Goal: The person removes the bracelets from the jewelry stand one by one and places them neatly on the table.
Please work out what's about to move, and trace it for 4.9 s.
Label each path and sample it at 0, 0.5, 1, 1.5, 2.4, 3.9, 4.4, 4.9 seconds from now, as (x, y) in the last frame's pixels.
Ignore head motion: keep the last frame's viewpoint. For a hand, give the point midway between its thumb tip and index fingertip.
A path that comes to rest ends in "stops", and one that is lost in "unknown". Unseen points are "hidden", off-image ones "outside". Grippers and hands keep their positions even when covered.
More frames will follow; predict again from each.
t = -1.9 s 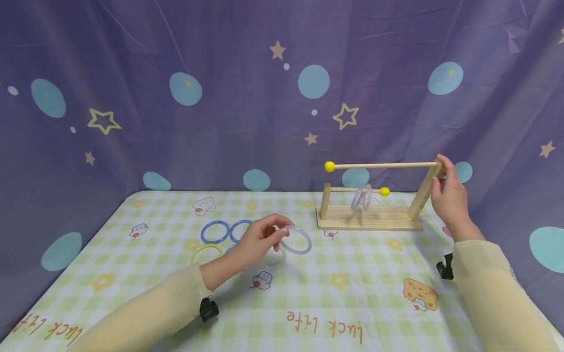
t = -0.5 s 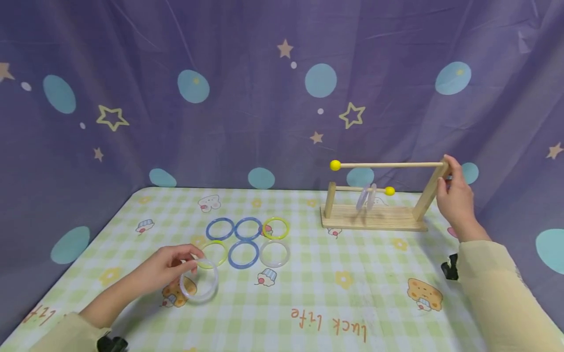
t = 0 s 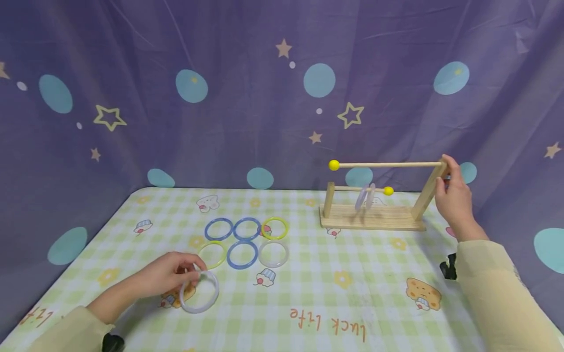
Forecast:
left hand: (198, 273) (198, 279) (197, 275) (198, 272) (266, 239) (366, 212) (364, 207) (368, 205)

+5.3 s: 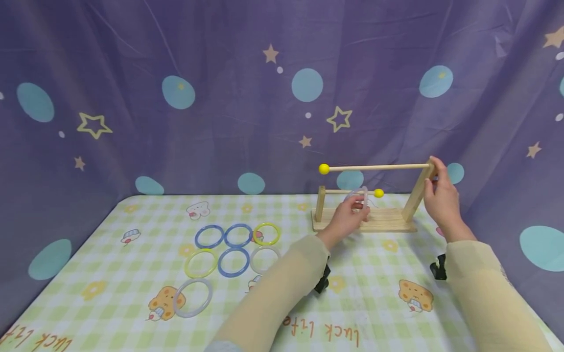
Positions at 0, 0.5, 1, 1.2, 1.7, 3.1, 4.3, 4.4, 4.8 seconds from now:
translucent pale pink bracelet: (365, 198) (367, 199) (376, 197) (377, 197) (381, 194) (360, 229) (276, 239) (266, 238) (232, 256)
left hand: (363, 204) (362, 204) (371, 204) (373, 206) (375, 203) (349, 222) (267, 227) (258, 229) (237, 245)

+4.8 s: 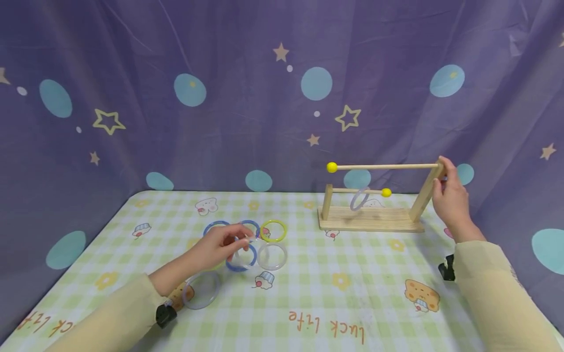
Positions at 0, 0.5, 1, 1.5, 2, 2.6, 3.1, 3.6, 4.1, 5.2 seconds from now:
translucent pale pink bracelet: (241, 251) (243, 279) (238, 298) (239, 303) (237, 293) stops
left hand: (246, 241) (240, 265) (243, 283) (245, 287) (238, 277) (239, 273) (270, 259) (309, 237) (333, 217) (349, 202)

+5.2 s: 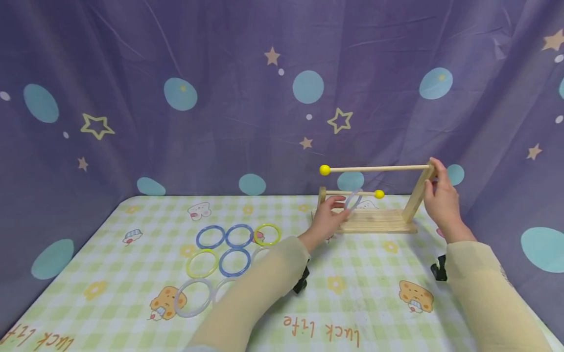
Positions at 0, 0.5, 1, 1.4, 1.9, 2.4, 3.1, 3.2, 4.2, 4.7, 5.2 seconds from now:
translucent lavender bracelet: (352, 202) (353, 202) (365, 200) (372, 198) (383, 210) (368, 222) (328, 235) (318, 239) (276, 286) (268, 299) (267, 301)
left hand: (342, 204) (347, 203) (358, 202) (366, 201) (372, 207) (358, 217) (319, 227) (310, 230) (275, 274) (274, 284) (273, 288)

